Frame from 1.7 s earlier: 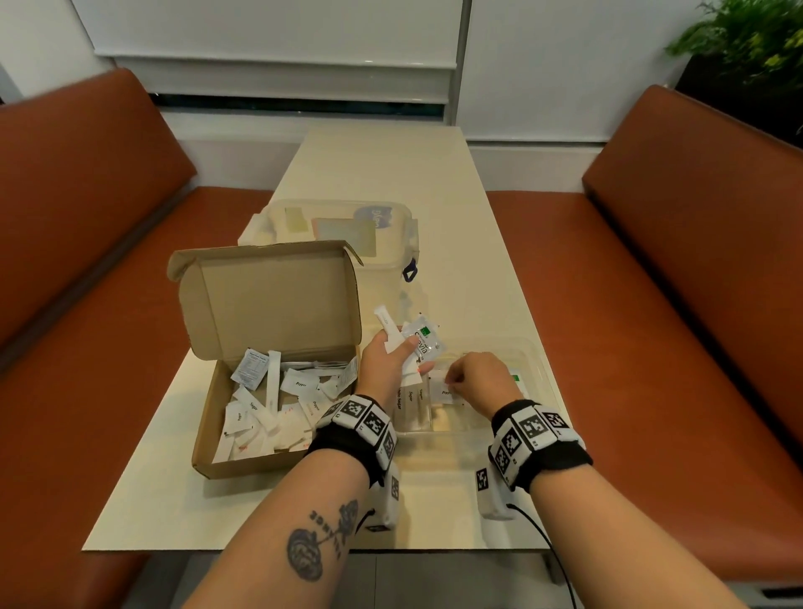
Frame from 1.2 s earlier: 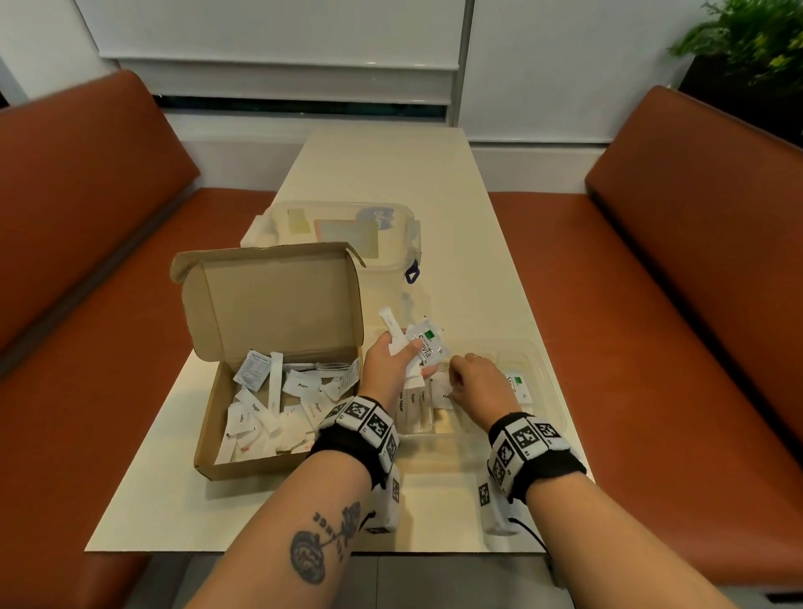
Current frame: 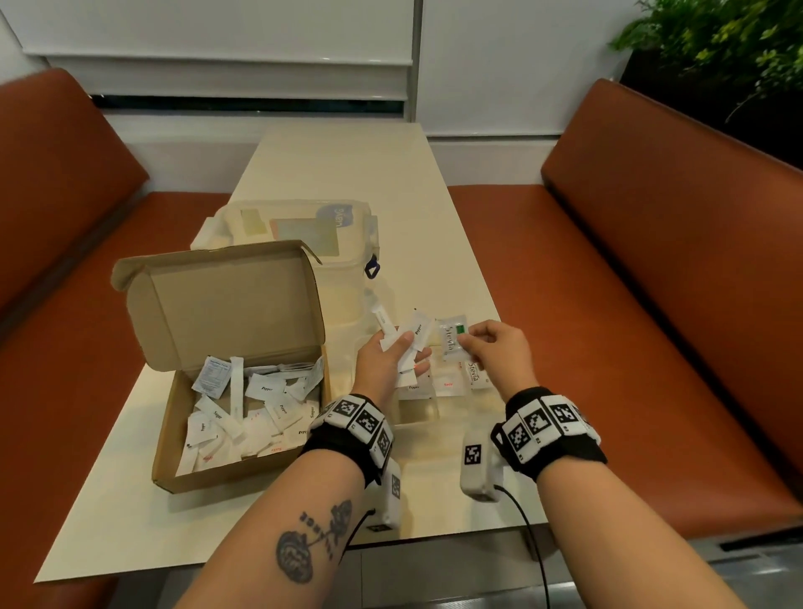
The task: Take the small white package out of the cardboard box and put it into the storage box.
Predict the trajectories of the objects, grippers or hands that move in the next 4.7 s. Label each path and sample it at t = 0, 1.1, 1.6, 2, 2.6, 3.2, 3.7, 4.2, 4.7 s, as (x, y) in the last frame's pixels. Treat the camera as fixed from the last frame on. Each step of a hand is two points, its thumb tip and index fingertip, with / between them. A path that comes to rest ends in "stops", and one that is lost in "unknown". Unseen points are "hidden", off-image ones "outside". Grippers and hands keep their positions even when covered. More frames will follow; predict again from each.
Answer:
bunch of white sachets: (409, 345) (403, 350) (391, 358) (372, 348) (371, 350) (379, 355) (374, 362) stops
white sachet with green mark: (453, 337) hidden hidden hidden (479, 373) stops
small white sachet: hidden hidden (411, 350) (412, 369) (406, 381) (409, 383) (409, 383) hidden hidden
small white sachet: hidden hidden hidden hidden hidden (386, 346) (402, 350) (411, 378) (408, 384)
long white stick sachet: (385, 325) (381, 336) (377, 335) (349, 327) (352, 328) (364, 325) (367, 327) (357, 323) (359, 325)
left hand: (411, 334)/(411, 333) (402, 346)/(404, 345) (400, 348)/(400, 343) (371, 335)/(371, 327) (373, 338)/(374, 331) (380, 333)/(383, 334) (387, 337)/(388, 340) (377, 334)/(379, 335) (379, 336)/(380, 338)
right hand: (460, 337)/(464, 338) (477, 365)/(476, 368) (420, 348)/(423, 341) (422, 364)/(430, 363) (423, 377)/(418, 369) (406, 348)/(408, 350) (417, 343)/(422, 339) (417, 372)/(419, 372) (408, 370)/(416, 372)

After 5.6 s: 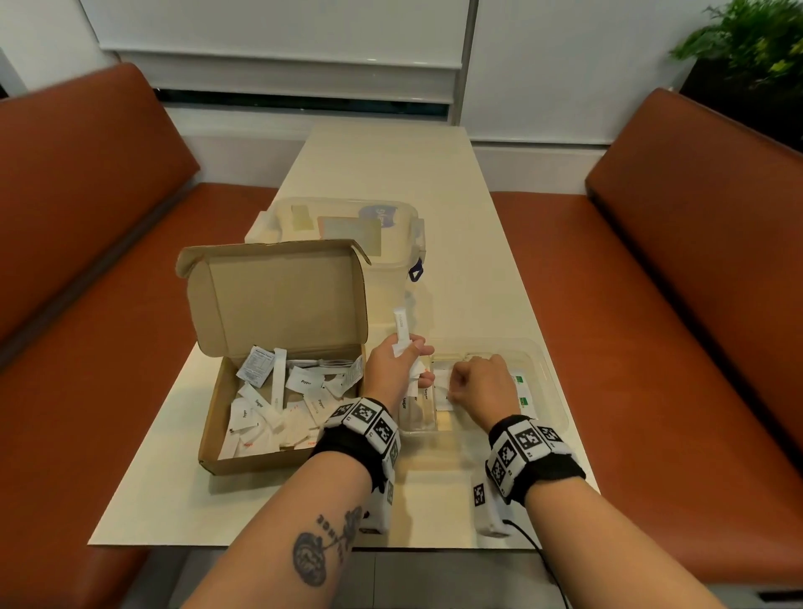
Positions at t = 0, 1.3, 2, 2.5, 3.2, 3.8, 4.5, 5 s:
bunch of white sachets: (413, 364) (409, 369) (396, 347) (389, 337) (391, 352) (403, 357) (423, 355) (425, 357)
long white stick sachet: (401, 329) (449, 338) (431, 332) (426, 355) (409, 384) (419, 401) stops
small white sachet with red print: hidden hidden hidden hidden hidden hidden (447, 353) (485, 386)
left hand: (420, 343)/(421, 344) (425, 355)/(429, 352) (411, 321)/(415, 333) (411, 333)/(407, 334) (382, 324)/(402, 333) (412, 333)/(418, 332) (442, 347)/(443, 345) (432, 336)/(441, 337)
right hand: (453, 384)/(453, 386) (462, 321)/(457, 324) (456, 324)/(459, 316) (425, 356)/(431, 358) (408, 394)/(408, 371) (411, 340)/(421, 348) (456, 347)/(461, 345) (487, 379)/(494, 377)

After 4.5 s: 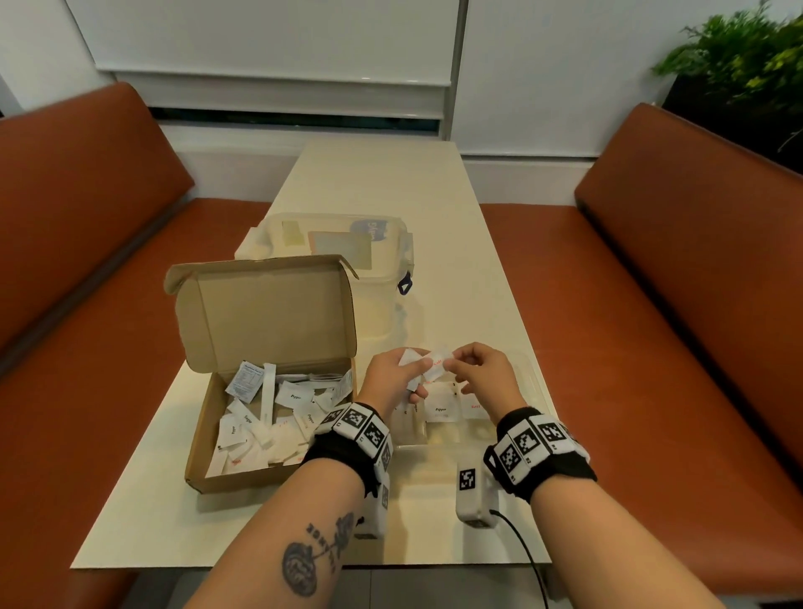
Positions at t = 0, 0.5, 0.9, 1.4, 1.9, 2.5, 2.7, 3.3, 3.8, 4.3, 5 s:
bunch of white sachets: (412, 368) (414, 370) (414, 369) (414, 370) (428, 383) (423, 367) (425, 367) hidden hidden hidden hidden
small white sachet with red print: (435, 365) (474, 398) (473, 401) stops
small white sachet: hidden hidden hidden hidden hidden (439, 361) (439, 369) (438, 398) (435, 398) (433, 401) (440, 411)
small white sachet: hidden hidden hidden hidden hidden hidden hidden (420, 353) (420, 357) (421, 361) (435, 386)
left hand: (430, 359)/(431, 358) (421, 348)/(430, 349) (424, 348)/(429, 350) (423, 348)/(430, 350) (440, 349)/(449, 359) (426, 354)/(429, 351) (429, 363)/(428, 356) (406, 347)/(408, 346) (405, 348)/(409, 348) (407, 351)/(411, 351) (409, 345)/(413, 353)
right hand: (444, 359)/(450, 357) (476, 391)/(483, 389) (471, 406)/(478, 400) (477, 411)/(479, 400) (439, 360)/(443, 363) (448, 363)/(458, 371) (446, 364)/(452, 360) (440, 396)/(445, 397) (436, 408)/(439, 397) (436, 409)/(436, 399) (439, 384)/(444, 386)

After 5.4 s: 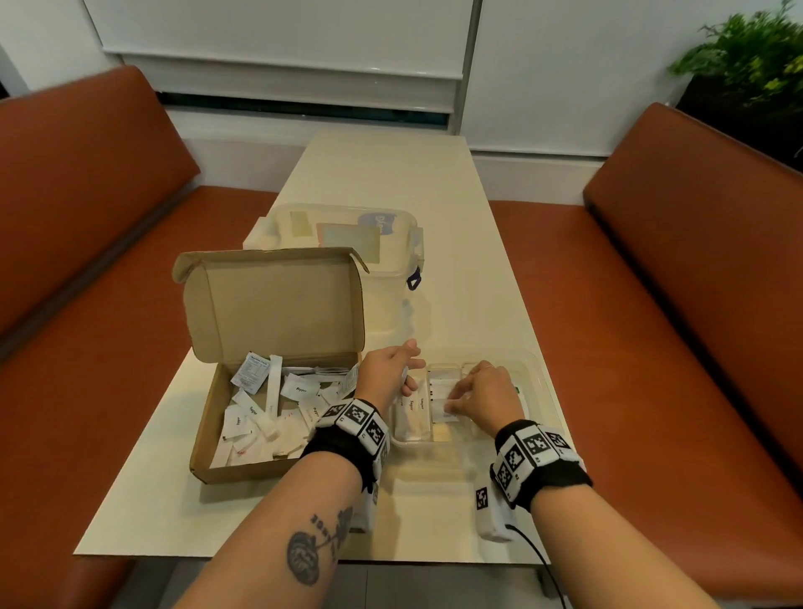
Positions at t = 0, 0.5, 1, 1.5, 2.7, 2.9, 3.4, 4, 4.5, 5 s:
small white sachet: hidden hidden (412, 368) (455, 367) (438, 395) stops
left hand: (411, 338)/(419, 352) (410, 336)/(419, 351) (414, 332)/(412, 318) (382, 370)/(386, 335) (379, 384)/(385, 339) (379, 384)/(385, 340) (387, 372)/(379, 336) (206, 379)/(192, 363) (202, 386)/(216, 377) (203, 385)/(213, 374)
right hand: (443, 404)/(449, 399) (442, 406)/(457, 393) (413, 367)/(417, 374) (463, 373)/(471, 362) (440, 404)/(439, 390) (440, 409)/(438, 397) (434, 370)/(438, 366) (275, 414)/(287, 395) (228, 432)/(252, 413) (233, 438)/(244, 433)

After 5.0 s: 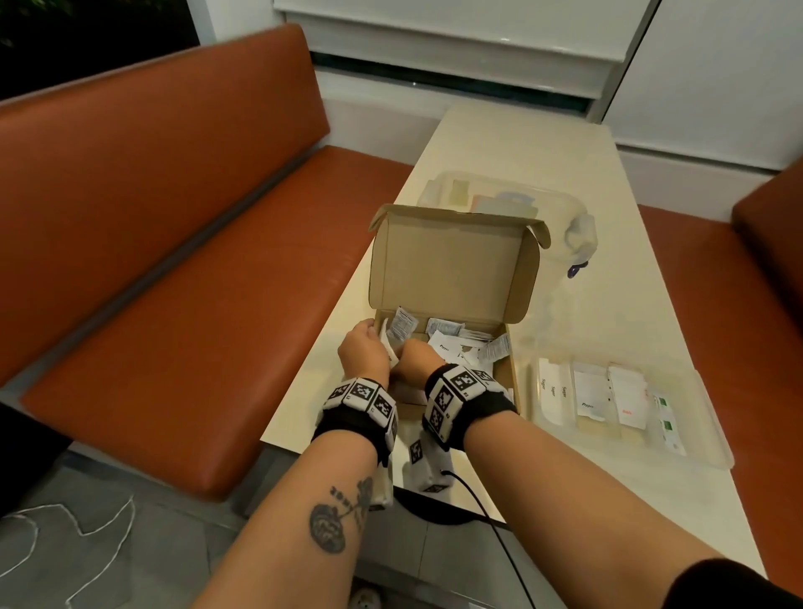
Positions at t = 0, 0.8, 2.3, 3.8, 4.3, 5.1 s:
stack of small white sachets: hidden (417, 387) (463, 314) (602, 384) (589, 383) (591, 380)
small white sachet with red print: hidden hidden hidden (618, 359) (654, 381) (630, 400)
left hand: (365, 326)/(369, 319) (364, 326)/(369, 320) (445, 288)/(471, 301) (613, 384)/(614, 360) (594, 379)/(598, 361) (596, 376)/(597, 356)
right hand: (385, 379)/(392, 378) (432, 401)/(426, 388) (469, 311)/(464, 293) (614, 365)/(625, 367) (658, 370)/(655, 367) (622, 406)/(628, 402)

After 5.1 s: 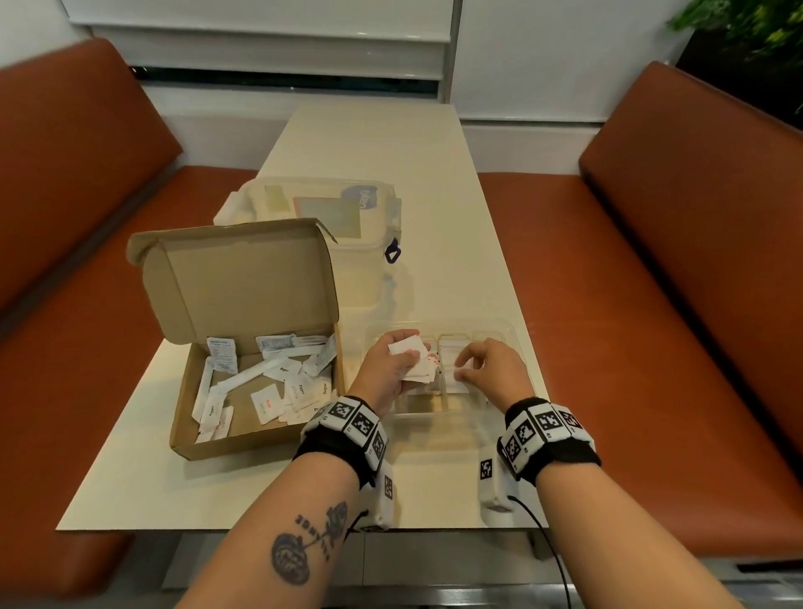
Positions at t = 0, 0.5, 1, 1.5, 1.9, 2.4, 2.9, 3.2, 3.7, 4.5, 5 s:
small white sachet with red print: hidden hidden hidden hidden (441, 341) (441, 342) (457, 368) (454, 367) (455, 367) (456, 383) (456, 383)
left hand: (418, 354)/(418, 334) (420, 356)/(421, 336) (438, 358)/(430, 336) (434, 373)/(429, 337) (421, 364)/(418, 335) (428, 354)/(424, 342) (415, 347)/(415, 332) (417, 348)/(417, 331) (418, 349)/(418, 332) (425, 370)/(426, 333) (423, 350)/(422, 343)
right hand: (455, 375)/(456, 370) (461, 378)/(466, 366) (417, 351)/(426, 345) (420, 356)/(428, 345) (448, 346)/(454, 336) (432, 347)/(439, 347) (456, 365)/(462, 366) (452, 378)/(457, 375) (461, 387)/(470, 374) (415, 348)/(426, 340) (438, 348)/(440, 340)

